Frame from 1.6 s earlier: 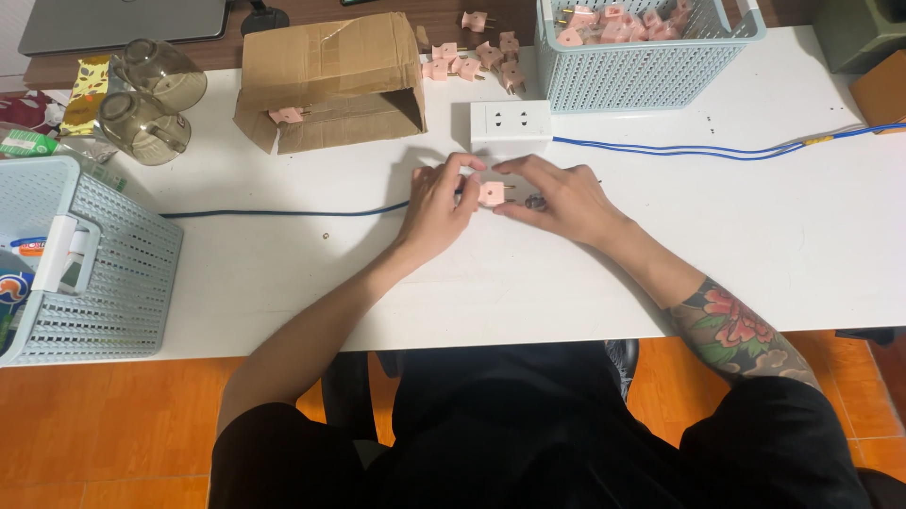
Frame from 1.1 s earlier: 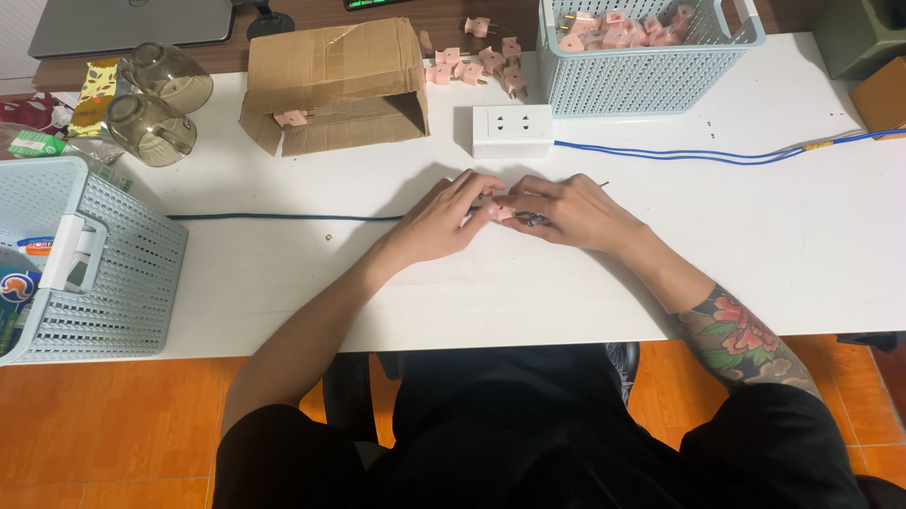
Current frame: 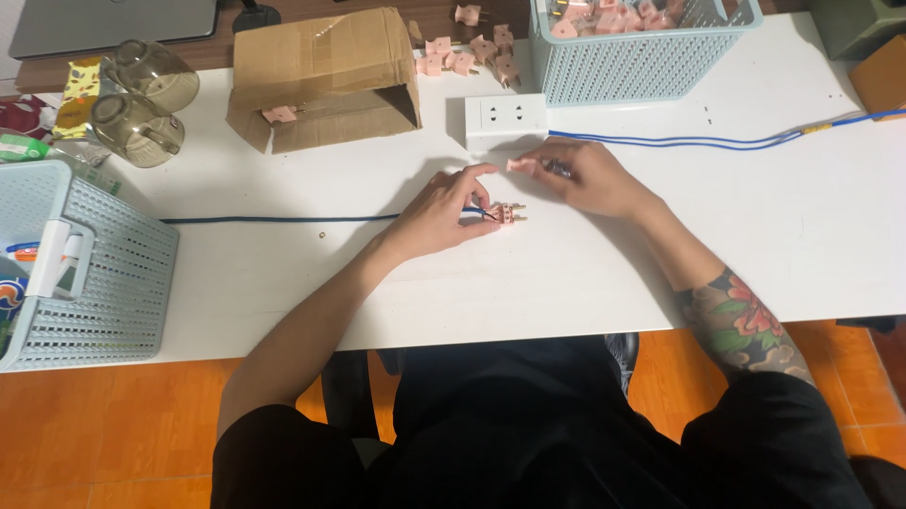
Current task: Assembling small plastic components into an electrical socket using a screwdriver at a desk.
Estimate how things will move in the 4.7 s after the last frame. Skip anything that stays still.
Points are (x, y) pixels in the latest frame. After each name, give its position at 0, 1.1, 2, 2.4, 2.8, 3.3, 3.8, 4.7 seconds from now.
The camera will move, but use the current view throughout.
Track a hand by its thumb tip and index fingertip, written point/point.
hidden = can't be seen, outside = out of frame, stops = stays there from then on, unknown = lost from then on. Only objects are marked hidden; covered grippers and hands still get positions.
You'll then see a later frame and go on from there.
clear purple-handled screwdriver: (559, 170) (532, 163) (526, 171) (523, 179) (521, 178) (523, 176) (556, 140) (539, 156)
left hand: (494, 229)/(495, 174) (505, 226)/(505, 209) (504, 228)/(501, 208) (506, 228)/(503, 207) (507, 227)/(503, 206) (508, 227)/(503, 205) (451, 175)/(452, 156) (458, 188)/(460, 165)
right hand: (515, 171)/(515, 165) (528, 167)/(518, 140) (526, 174)/(510, 136) (515, 190)/(504, 156) (516, 186)/(508, 152) (525, 176)/(512, 143) (567, 134)/(565, 98) (538, 154)/(539, 122)

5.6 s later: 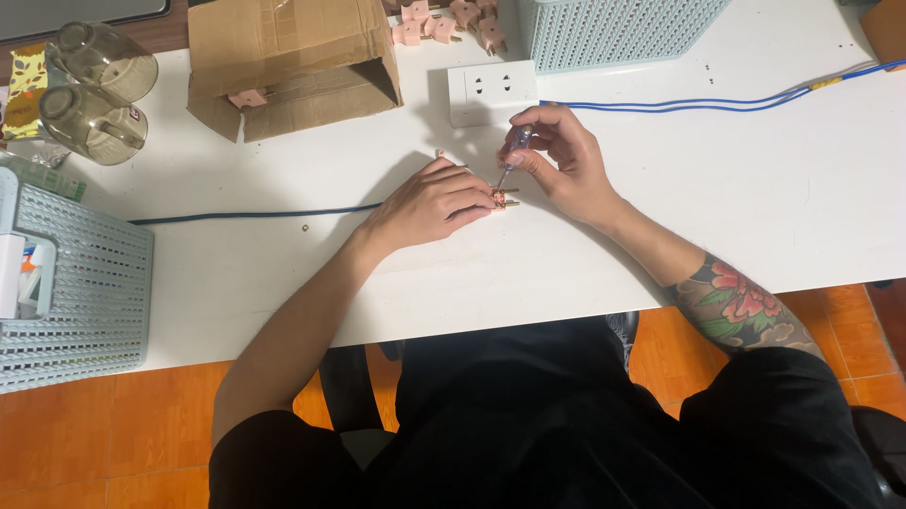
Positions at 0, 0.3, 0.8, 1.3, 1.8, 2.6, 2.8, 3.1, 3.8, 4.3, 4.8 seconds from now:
clear purple-handled screwdriver: (514, 150) (513, 153) (509, 152) (510, 151) (511, 152) (524, 148) (549, 133) (525, 179) (526, 181) (533, 176) (535, 160)
right hand: (508, 156)/(514, 122) (505, 162)/(511, 127) (501, 165)/(506, 129) (512, 152)/(499, 125) (505, 159)/(499, 123) (532, 139)/(515, 112) (524, 139)/(522, 113) (500, 188)/(512, 180) (501, 193)/(519, 188) (509, 186)/(509, 179) (511, 172)/(491, 151)

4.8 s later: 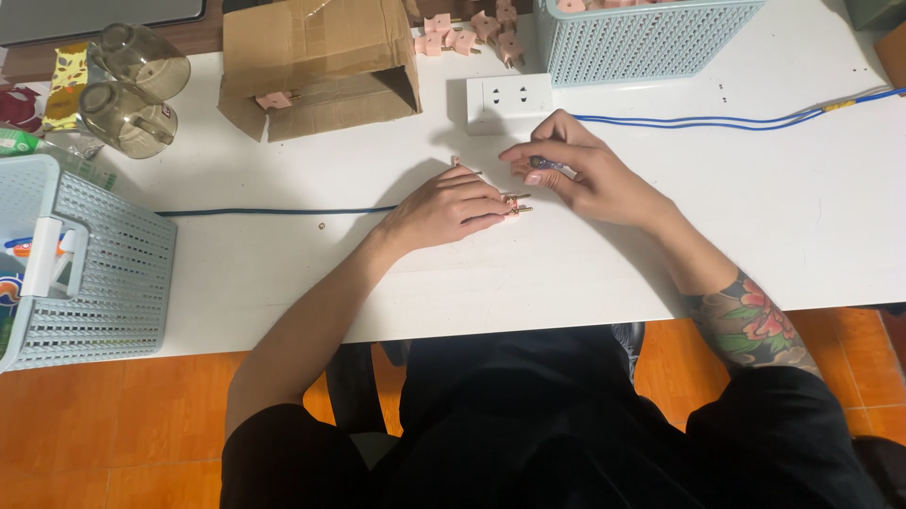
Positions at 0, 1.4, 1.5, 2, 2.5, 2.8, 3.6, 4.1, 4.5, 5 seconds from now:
clear purple-handled screwdriver: (549, 167) (529, 168) (532, 164) (536, 165) (534, 168) (533, 165) (522, 179) stops
right hand: (526, 178)/(507, 158) (510, 192)/(529, 161) (515, 187)/(535, 155) (513, 186)/(539, 153) (517, 190)/(537, 159) (515, 184)/(529, 144) (520, 183)/(510, 157) stops

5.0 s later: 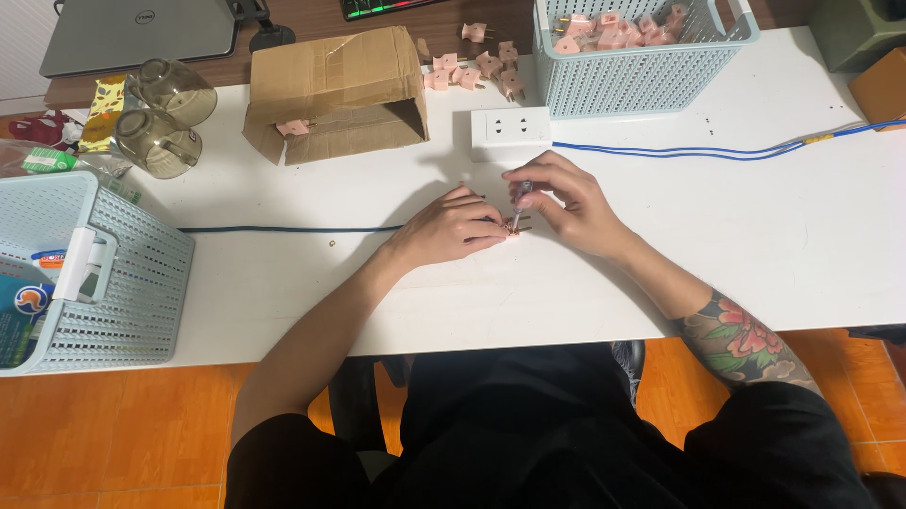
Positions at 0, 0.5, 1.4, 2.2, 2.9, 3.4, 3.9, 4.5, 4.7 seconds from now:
clear purple-handled screwdriver: (521, 199) (518, 202) (519, 198) (520, 198) (537, 216) stops
right hand: (522, 200)/(509, 176) (519, 205)/(506, 180) (519, 204)/(505, 175) (518, 204)/(508, 173) (514, 238)/(517, 219) (511, 236)/(516, 220) (511, 234)/(528, 221) (509, 236)/(522, 212) (512, 237)/(523, 216)

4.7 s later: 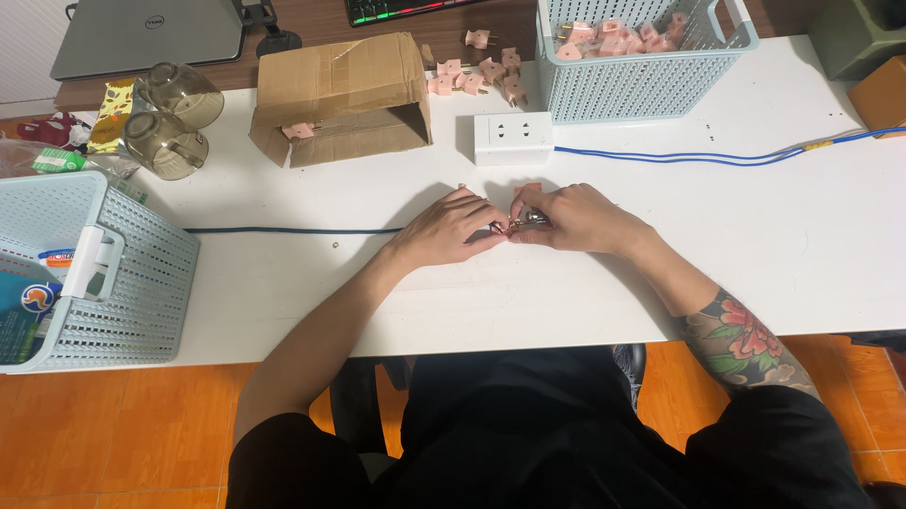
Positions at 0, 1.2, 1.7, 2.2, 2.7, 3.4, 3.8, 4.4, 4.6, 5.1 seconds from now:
clear purple-handled screwdriver: (538, 218) (536, 220) (535, 221) (535, 219) (537, 220) (536, 216) (534, 180) (551, 149) (549, 149) (545, 157)
left hand: (503, 241)/(503, 225) (501, 237)/(502, 224) (502, 238)/(504, 224) (498, 229)/(502, 220) (493, 225)/(496, 218) (457, 206)/(463, 180) (477, 208)/(478, 192) (509, 226)/(504, 212) (512, 227)/(507, 212) (516, 229)/(513, 209)
right hand: (515, 239)/(526, 218) (515, 239)/(523, 226) (515, 236)/(523, 230) (512, 240)/(521, 219) (515, 237)/(524, 220) (508, 236)/(512, 208) (525, 192)/(513, 173) (540, 161)/(538, 130) (539, 161)/(539, 129) (533, 168)/(534, 135)

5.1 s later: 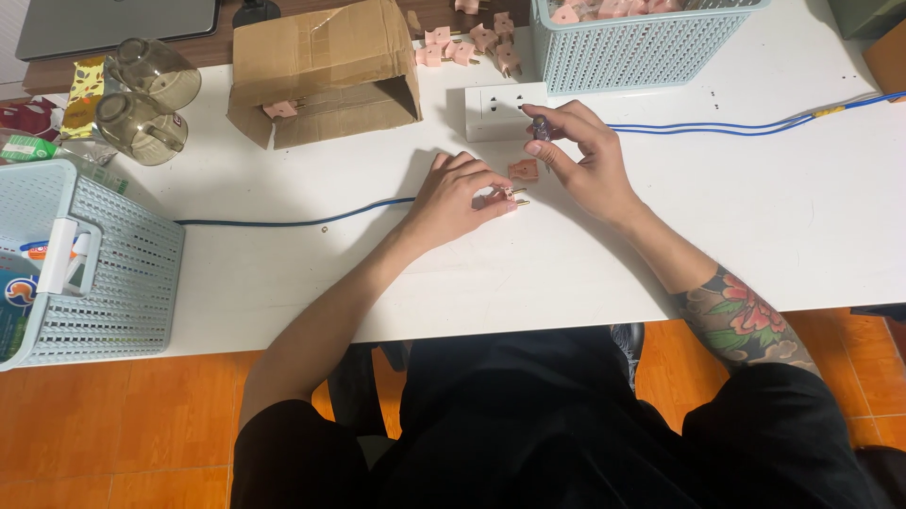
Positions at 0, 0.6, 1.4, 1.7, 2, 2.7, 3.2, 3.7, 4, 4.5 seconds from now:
clear purple-handled screwdriver: (539, 131) (534, 142) (524, 158) (516, 168) (515, 169) (516, 162) (550, 166) (546, 174) (541, 171) (532, 191)
pink plug cover: (522, 170) (522, 170) (522, 170) hidden hidden hidden (518, 169) (509, 179) (504, 173) (502, 195)
left hand: (511, 208)/(507, 187) (507, 214)/(501, 189) (505, 213)/(496, 196) (507, 213)/(495, 198) (507, 212)/(497, 198) (509, 212)/(496, 197) (507, 211)/(502, 193) (507, 196)/(512, 159) (500, 179)/(496, 176) (483, 168)/(482, 155)
right hand: (527, 144)/(527, 108) (529, 147)/(520, 114) (520, 164)/(511, 132) (510, 174)/(501, 142) (505, 172)/(501, 146) (514, 168)/(509, 140) (518, 179)/(529, 156) (512, 193)/(517, 173) (502, 198)/(504, 160) (503, 209)/(506, 184)

